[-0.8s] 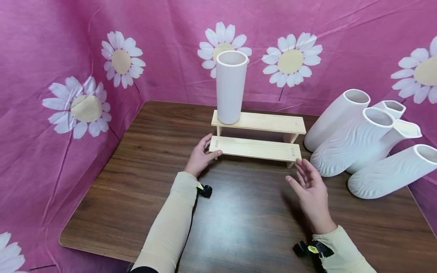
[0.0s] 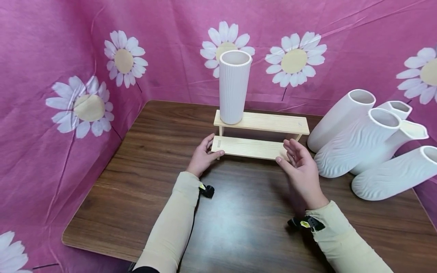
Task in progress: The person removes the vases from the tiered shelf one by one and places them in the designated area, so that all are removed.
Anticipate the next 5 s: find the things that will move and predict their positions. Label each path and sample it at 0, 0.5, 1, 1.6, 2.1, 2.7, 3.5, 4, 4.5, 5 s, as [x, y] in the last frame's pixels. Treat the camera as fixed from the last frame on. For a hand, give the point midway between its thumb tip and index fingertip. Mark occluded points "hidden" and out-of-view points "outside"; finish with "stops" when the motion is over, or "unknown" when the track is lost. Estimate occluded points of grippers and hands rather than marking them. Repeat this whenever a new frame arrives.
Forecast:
white ribbed cylindrical vase: [234, 88] [234, 88] [234, 88] [234, 88] [234, 88] [234, 87] [234, 88] [238, 90] [245, 95] [251, 103]
right hand: [290, 149] [284, 139] [276, 128] [265, 120] [252, 115] [240, 108] [239, 106] [242, 109] [248, 114] [252, 122]

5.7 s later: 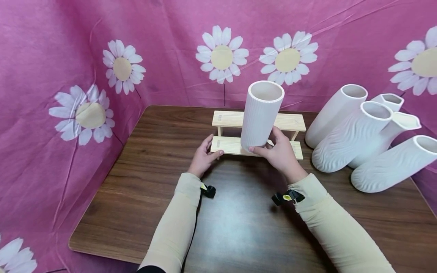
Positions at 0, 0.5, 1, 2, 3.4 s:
white ribbed cylindrical vase: [260, 118] [274, 128] [284, 133] [315, 153] [358, 170]
right hand: [260, 136] [272, 147] [281, 151] [308, 170] [345, 185]

